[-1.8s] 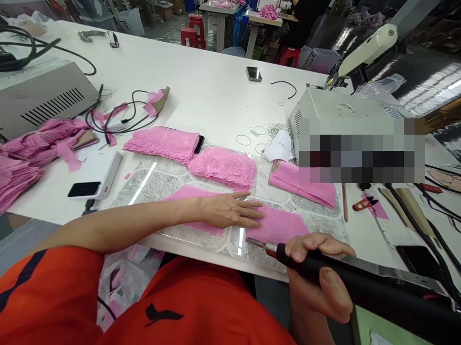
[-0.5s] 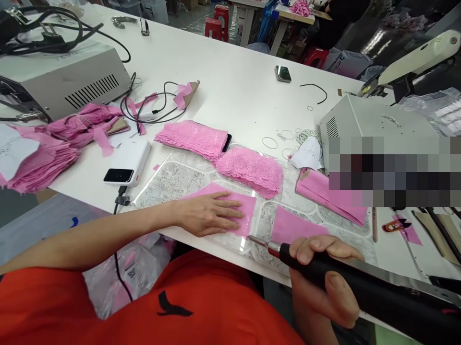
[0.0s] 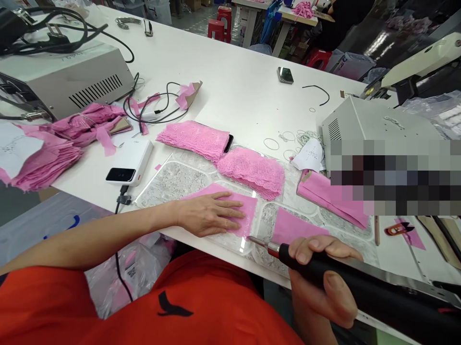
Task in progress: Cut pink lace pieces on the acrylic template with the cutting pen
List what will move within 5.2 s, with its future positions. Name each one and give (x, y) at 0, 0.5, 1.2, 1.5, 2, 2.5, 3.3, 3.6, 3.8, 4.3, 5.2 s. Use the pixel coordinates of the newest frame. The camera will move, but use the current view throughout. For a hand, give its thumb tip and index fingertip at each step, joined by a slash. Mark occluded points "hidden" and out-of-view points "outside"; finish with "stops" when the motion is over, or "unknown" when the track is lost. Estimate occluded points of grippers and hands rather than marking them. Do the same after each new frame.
black cutting pen with metal tip: (373, 291) (370, 290) (293, 248) (251, 231) (226, 222) (230, 221) (243, 222) (241, 221) (246, 225) (356, 279) (299, 250)
left hand: (226, 232)/(240, 233) (226, 231)/(240, 230) (191, 210)/(205, 207) (193, 206)/(206, 206) (184, 202)/(191, 200) (183, 207)/(184, 207) (176, 198)/(198, 203) (177, 199)/(199, 204) (177, 198)/(199, 204) (164, 205)/(186, 214) (170, 196)/(198, 199)
right hand: (329, 271)/(333, 254) (323, 268)/(328, 258) (270, 239)/(272, 223) (231, 222)/(235, 206) (205, 209)/(210, 197) (208, 208)/(211, 195) (220, 209)/(223, 193) (219, 208)/(221, 194) (225, 213)/(226, 197) (317, 259)/(317, 234) (295, 252)/(296, 228)

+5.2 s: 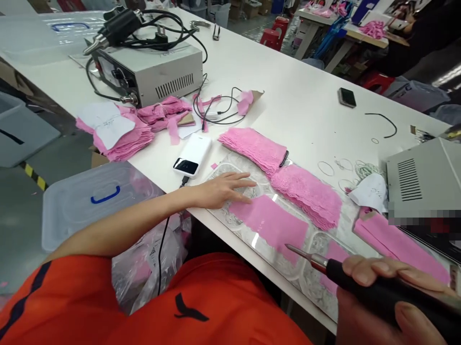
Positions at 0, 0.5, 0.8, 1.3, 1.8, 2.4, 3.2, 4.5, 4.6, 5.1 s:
black cutting pen with metal tip: (407, 306) (365, 262) (341, 256) (316, 240) (312, 238) (323, 238) (313, 226) (376, 220) (376, 220) (369, 216)
left hand: (223, 194)/(250, 205) (235, 196)/(257, 207) (236, 197)/(258, 207) (239, 201)/(259, 207) (239, 199)/(259, 207) (238, 198)/(258, 205) (235, 194)/(257, 203) (251, 208)/(263, 209) stops
right hand: (398, 306)/(404, 280) (334, 252)/(339, 228) (302, 234)/(309, 216) (282, 221)/(288, 205) (278, 219)/(285, 206) (285, 217)/(294, 209) (279, 208)/(288, 203) (330, 196)/(338, 193) (329, 196)/(337, 192) (326, 194)/(334, 194)

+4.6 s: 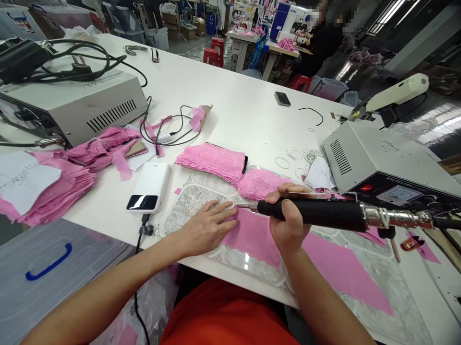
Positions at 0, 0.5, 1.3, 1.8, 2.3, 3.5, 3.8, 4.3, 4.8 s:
black cutting pen with metal tip: (321, 213) (316, 210) (380, 224) (430, 254) (419, 251) (433, 267) (429, 267) (419, 262) (436, 269)
left hand: (226, 227)/(238, 223) (225, 227)/(238, 223) (231, 227)/(240, 221) (255, 236)/(259, 227) (258, 237)/(264, 227) (276, 286)/(287, 273) stops
right hand: (283, 200)/(288, 195) (280, 198)/(287, 197) (325, 203)/(331, 196) (374, 228)/(384, 223) (365, 227)/(374, 222) (381, 251)/(379, 241) (376, 248)/(378, 239) (369, 243)/(371, 235) (378, 250)/(381, 241)

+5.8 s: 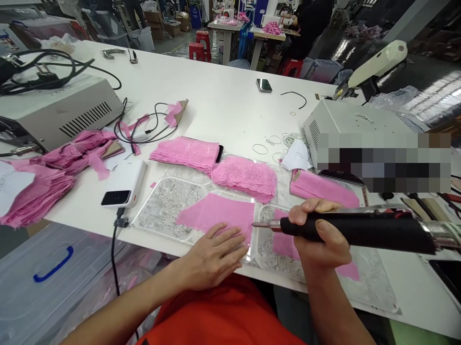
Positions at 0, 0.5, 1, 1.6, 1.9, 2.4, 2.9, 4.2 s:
black cutting pen with metal tip: (362, 230) (314, 207) (307, 203) (284, 195) (282, 194) (257, 192) (249, 189) (233, 195)
left hand: (236, 257)/(247, 246) (202, 221)/(208, 211) (201, 221)/(207, 212) unknown
right hand: (316, 220)/(317, 211) (280, 195)/(286, 191) (274, 194)/(282, 192) (255, 186)/(260, 183) (254, 186)/(260, 185) (230, 185)/(236, 181) (223, 185)/(229, 182) (207, 193)/(214, 187)

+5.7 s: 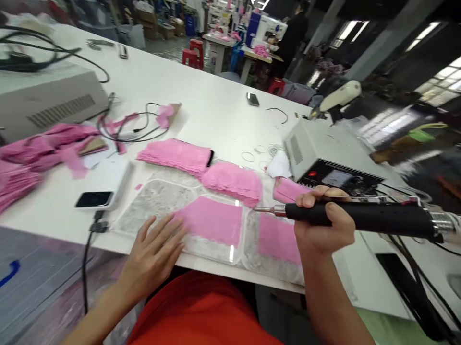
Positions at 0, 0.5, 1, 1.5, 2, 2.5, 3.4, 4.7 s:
black cutting pen with metal tip: (362, 217) (368, 219) (363, 218) (359, 217) (361, 215) (443, 261) (434, 256) (422, 252)
left hand: (183, 243)/(194, 232) (270, 247)/(274, 236) (271, 250)/(277, 235) (271, 250)/(277, 236) (270, 249)/(276, 236) (270, 246)/(277, 236) (270, 248)/(278, 236) (273, 250)/(279, 237)
right hand: (329, 207)/(330, 201) (333, 208)/(337, 204) (329, 207)/(332, 202) (325, 206)/(329, 202) (330, 204)/(334, 203) (399, 240)/(402, 237) (389, 237)/(394, 233) (374, 232)/(382, 229)

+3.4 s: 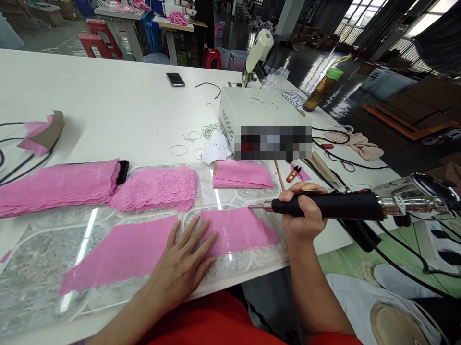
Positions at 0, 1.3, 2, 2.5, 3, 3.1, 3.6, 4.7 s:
black cutting pen with metal tip: (334, 205) (323, 206) (338, 211) (394, 239) (403, 249) (401, 249) (400, 246) (359, 221)
right hand: (302, 199)/(305, 193) (287, 200)/(293, 194) (300, 203)/(304, 197) (347, 227)/(349, 218) (354, 235)/(357, 227) (352, 234)/(355, 227) (350, 231)/(352, 223) (316, 213)/(321, 205)

